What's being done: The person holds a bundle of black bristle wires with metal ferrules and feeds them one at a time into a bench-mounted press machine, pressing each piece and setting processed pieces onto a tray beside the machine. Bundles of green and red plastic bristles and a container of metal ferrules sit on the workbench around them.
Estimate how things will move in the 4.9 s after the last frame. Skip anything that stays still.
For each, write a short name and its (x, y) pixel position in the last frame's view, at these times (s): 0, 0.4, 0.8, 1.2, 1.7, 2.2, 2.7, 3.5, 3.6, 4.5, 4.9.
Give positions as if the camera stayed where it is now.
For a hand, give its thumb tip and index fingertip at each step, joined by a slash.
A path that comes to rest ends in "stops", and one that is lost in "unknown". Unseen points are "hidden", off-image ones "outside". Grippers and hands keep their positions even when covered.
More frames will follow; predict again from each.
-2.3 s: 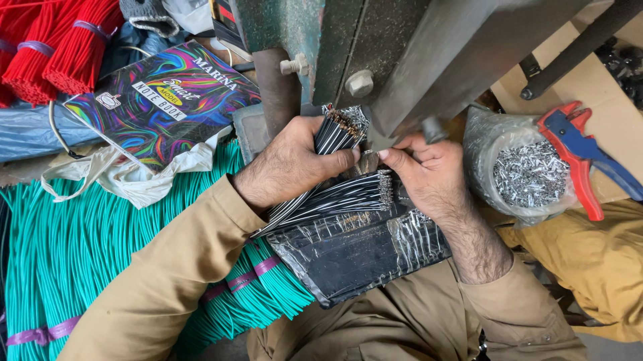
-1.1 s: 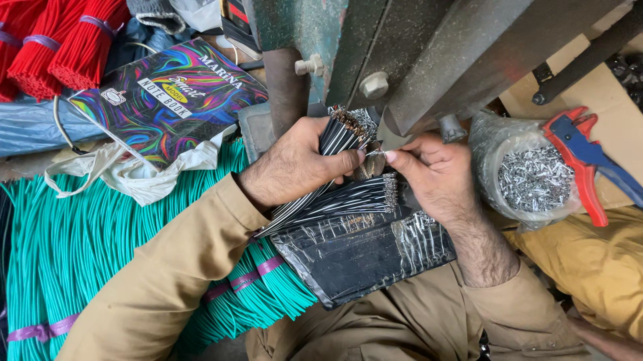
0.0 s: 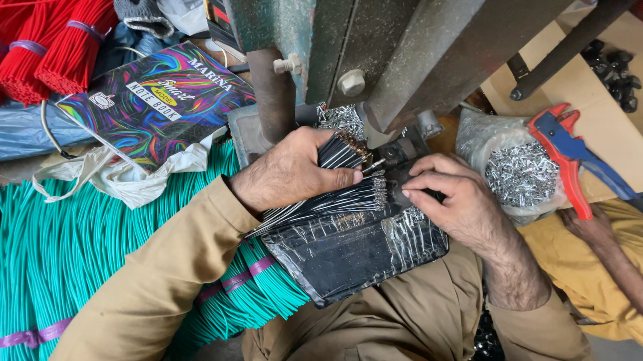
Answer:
bundle of black white-striped wires: (330, 163) (321, 152) (313, 148) (317, 149) (318, 152) (319, 152) (313, 148) (315, 148) stops
single black wire with metal tip: (369, 168) (367, 167) (351, 153) (354, 152) hidden hidden hidden hidden hidden hidden hidden
left hand: (358, 178)/(351, 170) (353, 165)/(349, 160) (342, 158)/(345, 158) (347, 157)/(347, 158) (353, 163)/(347, 165) (353, 164)/(353, 163) (346, 158)/(343, 156) (345, 157)/(345, 156) (347, 158)/(346, 156) (348, 164)/(351, 163) (349, 164)/(351, 160)
right hand: (412, 193)/(409, 183) (405, 153)/(401, 150) (375, 152)/(374, 147) (377, 153)/(378, 152) (407, 177)/(401, 167) (414, 178)/(417, 171) (386, 150)/(381, 148) (376, 152)/(376, 151) (377, 155)/(374, 150) (399, 183)/(399, 175) (394, 182)/(393, 172)

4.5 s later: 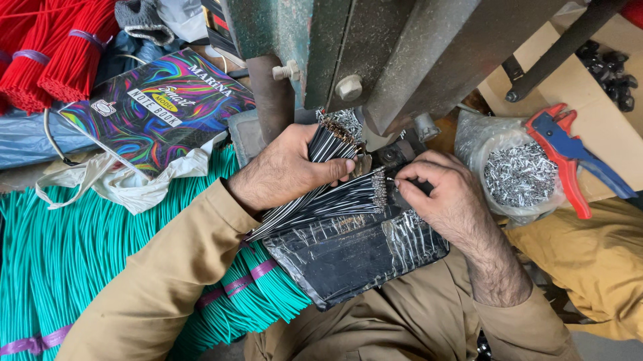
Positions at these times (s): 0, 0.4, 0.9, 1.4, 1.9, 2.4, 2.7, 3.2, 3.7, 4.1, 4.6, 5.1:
right hand: (401, 185)/(401, 177) (396, 184)/(395, 174) (406, 178)/(406, 171) (410, 177)/(409, 169) (406, 180)/(403, 172) (405, 183)/(400, 174) (404, 182)/(399, 174) (402, 186)/(399, 176) (400, 187)/(395, 177) (401, 188)/(396, 178) (405, 174)/(399, 166) (376, 152)/(374, 148)

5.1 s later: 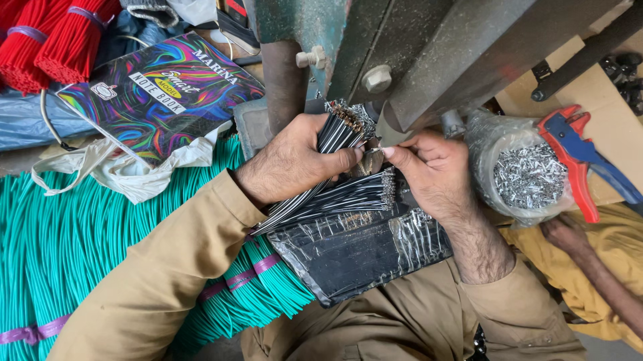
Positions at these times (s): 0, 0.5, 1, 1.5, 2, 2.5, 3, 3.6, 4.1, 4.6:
single black wire with metal tip: (368, 151) (369, 153) (373, 171) hidden hidden hidden hidden hidden hidden hidden
right hand: (388, 150)/(387, 146) (389, 155)/(388, 151) (403, 173)/(398, 164) (416, 194)/(413, 186) (413, 191)/(415, 184) (416, 182)/(420, 178) (432, 176)/(426, 168) (391, 151)/(388, 144) (392, 160)/(390, 154) (420, 207)/(420, 188)

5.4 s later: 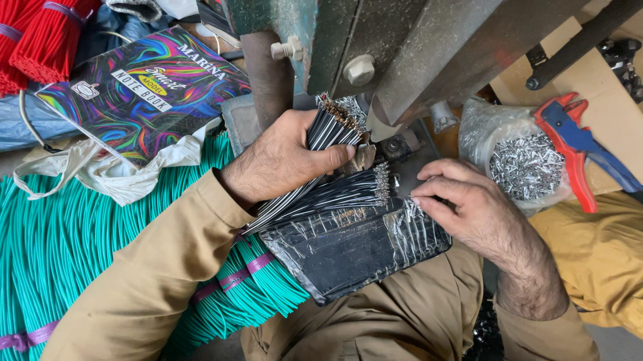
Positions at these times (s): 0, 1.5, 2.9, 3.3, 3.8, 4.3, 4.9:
single black wire with metal tip: hidden (355, 143) (354, 159) hidden hidden hidden hidden
right hand: (422, 203)/(418, 193) (385, 142)/(388, 138) (385, 153)/(381, 147) (424, 189)/(420, 175) (417, 188)/(417, 178) (421, 160)/(419, 152) (380, 144)/(379, 137)

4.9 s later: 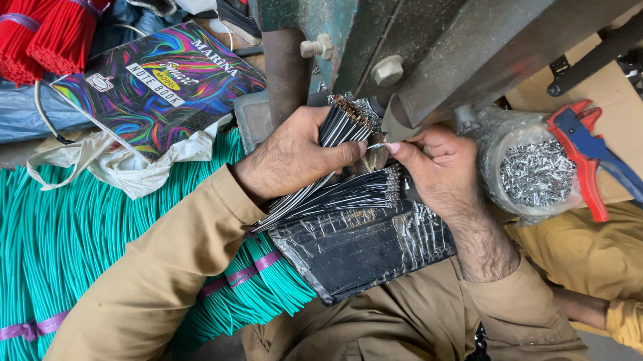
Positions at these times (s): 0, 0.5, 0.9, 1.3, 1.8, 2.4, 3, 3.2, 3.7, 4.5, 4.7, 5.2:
bundle of black white-striped wires: (332, 141) (333, 144) (332, 147) (334, 147) (336, 151) (332, 151) (331, 144) (335, 142) (336, 121) (334, 109) stops
left hand: (361, 151)/(361, 149) (364, 153)/(361, 149) (363, 155)/(363, 150) (366, 159)/(362, 159) (369, 166)/(364, 156) (366, 163)/(359, 159) (364, 155)/(361, 150) (366, 154)/(363, 146) (365, 132)/(360, 124) (363, 119)/(359, 110) (361, 116)/(360, 108) (361, 113)/(354, 111)
right hand: (394, 147)/(393, 141) (394, 147)/(392, 143) (393, 149)/(391, 142) (434, 184)/(430, 172) (427, 188)/(424, 178) (426, 171)/(428, 163) (444, 145)/(442, 136) (438, 136)/(435, 127) (429, 99)/(428, 83) (409, 87)/(407, 61) (419, 95)/(419, 68) (420, 98)/(417, 64)

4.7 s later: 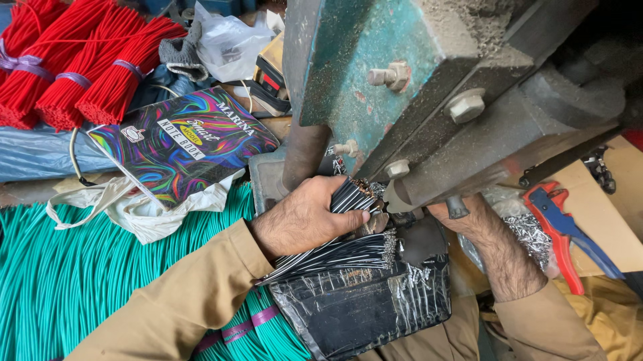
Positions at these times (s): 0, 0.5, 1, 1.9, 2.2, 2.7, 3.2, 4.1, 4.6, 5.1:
bundle of black white-striped wires: (341, 208) (342, 205) (340, 206) (337, 208) (339, 211) (335, 212) (333, 214) (336, 222) (330, 220) (329, 222)
left hand: (365, 219)/(363, 209) (365, 216)/(358, 211) (365, 217)/(355, 213) (363, 218)/(356, 212) (365, 222)/(355, 215) (359, 225)/(358, 214) (357, 227)/(355, 215) (363, 233)/(361, 224) (357, 230)/(353, 225) (358, 231)/(357, 227)
right hand: (414, 193)/(414, 170) (414, 194)/(413, 166) (398, 184)/(395, 156) (420, 192)/(421, 180) (430, 209)/(431, 197) (398, 186)/(393, 144) (385, 181)/(370, 151) (432, 256)/(429, 247) (394, 224)/(391, 214) (386, 227)/(385, 218)

